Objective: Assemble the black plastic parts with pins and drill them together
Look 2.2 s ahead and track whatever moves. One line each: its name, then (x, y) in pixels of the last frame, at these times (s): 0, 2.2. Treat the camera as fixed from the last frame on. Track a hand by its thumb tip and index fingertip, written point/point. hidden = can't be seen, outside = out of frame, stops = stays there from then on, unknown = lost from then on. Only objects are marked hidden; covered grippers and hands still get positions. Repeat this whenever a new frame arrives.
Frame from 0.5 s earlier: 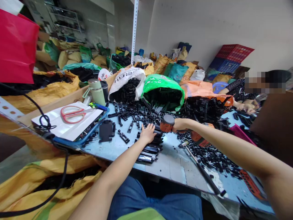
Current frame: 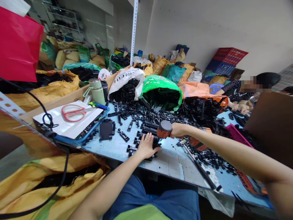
orange and gray cordless drill: (168, 130) (243, 159)
left hand: (160, 147)/(154, 135) (145, 153)/(143, 145)
right hand: (174, 137)/(172, 137) (230, 146)/(241, 147)

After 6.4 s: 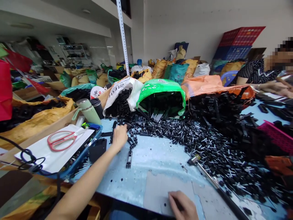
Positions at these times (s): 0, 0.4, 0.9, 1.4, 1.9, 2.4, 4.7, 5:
short black plastic link: (126, 127) (151, 168) (151, 168) (149, 170) (162, 187) (156, 187) hidden hidden
long black plastic channel: hidden hidden (139, 111) (167, 178) (172, 189) (173, 198) (174, 184) (175, 184)
left hand: (127, 132)/(128, 130) (148, 171)/(151, 164) (148, 173)/(151, 164) (153, 170)/(154, 161) (164, 187)/(166, 173) (156, 196)/(157, 183) (167, 185)/(172, 178) (169, 184)/(175, 178)
right hand: (171, 198)/(168, 199) (150, 128)/(149, 124) (139, 115)/(141, 110) (163, 168)/(159, 155) (173, 194)/(170, 172) (189, 219)/(182, 203) unknown

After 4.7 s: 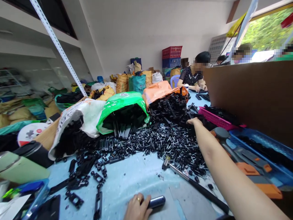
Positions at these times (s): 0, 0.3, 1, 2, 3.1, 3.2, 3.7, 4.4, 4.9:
long black plastic channel: (154, 203) (154, 202) (145, 205) (136, 217) (141, 214) (141, 213) outside outside (145, 216)
black forked plastic arm: hidden hidden (167, 191) (163, 216) (168, 205) (167, 203) outside outside (174, 213)
left hand: (148, 209)/(151, 197) (148, 207)/(153, 195) (149, 207)/(151, 198) outside/(153, 205) outside/(140, 209) outside/(139, 210) outside/(138, 213) outside/(135, 217) (147, 152)/(149, 152)

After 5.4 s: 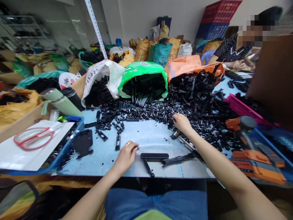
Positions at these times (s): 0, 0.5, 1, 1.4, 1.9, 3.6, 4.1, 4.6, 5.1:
short black plastic link: (148, 167) (146, 167) (147, 168) (142, 163) (149, 165) (137, 130) stops
long black plastic channel: (154, 156) (154, 155) (154, 157) (151, 161) (151, 154) (139, 126) stops
small metal pin: (173, 117) (166, 150) hidden hidden hidden hidden hidden hidden hidden
short black plastic link: hidden hidden hidden hidden hidden (116, 119) (143, 135) (156, 144) (156, 140)
long black plastic channel: hidden hidden hidden hidden hidden (151, 92) (165, 150) (169, 151) (164, 145)
left hand: (136, 147)/(140, 146) (139, 154)/(144, 152) (142, 158)/(142, 152) (146, 165)/(144, 171) (149, 164)/(147, 163) (116, 114)/(114, 113) (139, 142)/(144, 136) (158, 145)/(160, 137) (158, 144)/(159, 135)
right hand: (174, 120)/(173, 120) (168, 149)/(173, 148) (164, 163)/(160, 154) (146, 161)/(140, 151) (157, 168)/(152, 155) (150, 98)/(152, 97) (168, 156)/(164, 145) (166, 143)/(162, 135) (165, 146)/(162, 134)

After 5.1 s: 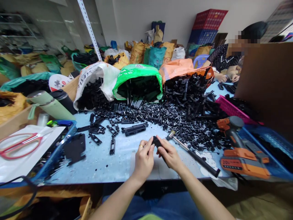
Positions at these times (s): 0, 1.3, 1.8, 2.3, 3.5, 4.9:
short black plastic link: (152, 143) (139, 172) (140, 172) (140, 172) (139, 167) hidden
long black plastic channel: (159, 147) (149, 154) (141, 156) (143, 154) (149, 156) (147, 156)
black forked plastic arm: hidden (179, 117) (165, 163) (166, 159) (168, 165) (172, 163)
left hand: (153, 146)/(154, 137) (149, 156)/(152, 150) (161, 169)/(157, 154) (163, 158)/(159, 147) (128, 153)/(134, 155) (159, 170)/(158, 154)
right hand: (160, 148)/(157, 136) (184, 123)/(180, 118) (164, 166)/(167, 162) (166, 163)/(168, 159) (165, 149)/(164, 148) (164, 167)/(162, 155)

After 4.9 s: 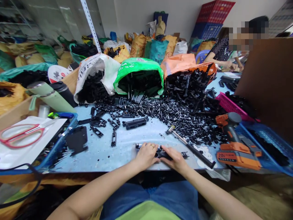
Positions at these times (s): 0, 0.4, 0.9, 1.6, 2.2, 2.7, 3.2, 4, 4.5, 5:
long black plastic channel: (147, 149) (148, 151) (158, 180) (137, 125) stops
black forked plastic arm: (172, 155) (165, 154) hidden hidden hidden hidden hidden hidden hidden hidden
short black plastic link: hidden hidden hidden hidden (126, 131) (147, 135) (146, 133) (146, 158) (151, 158) hidden
long black plastic channel: hidden hidden hidden (135, 98) (146, 115) (155, 135) (151, 140) (150, 147) (151, 147) (145, 150)
black forked plastic arm: hidden hidden hidden hidden hidden hidden hidden (201, 106) (163, 141) (165, 156)
left hand: (158, 161)/(158, 147) (158, 161)/(159, 148) (143, 174)/(156, 173) (136, 128)/(135, 121) (127, 134)/(128, 128) (147, 137)/(149, 130) (144, 136)/(146, 128) (148, 148)/(152, 142) (156, 134)/(157, 138) (164, 164)/(159, 147)
right hand: (163, 159)/(162, 147) (165, 158)/(163, 148) (172, 175)/(154, 163) (137, 98)/(137, 100) (145, 108)/(140, 107) (154, 136)/(149, 127) (150, 139)/(149, 126) (200, 109)/(198, 109) (169, 143)/(170, 133) (166, 159)/(171, 156)

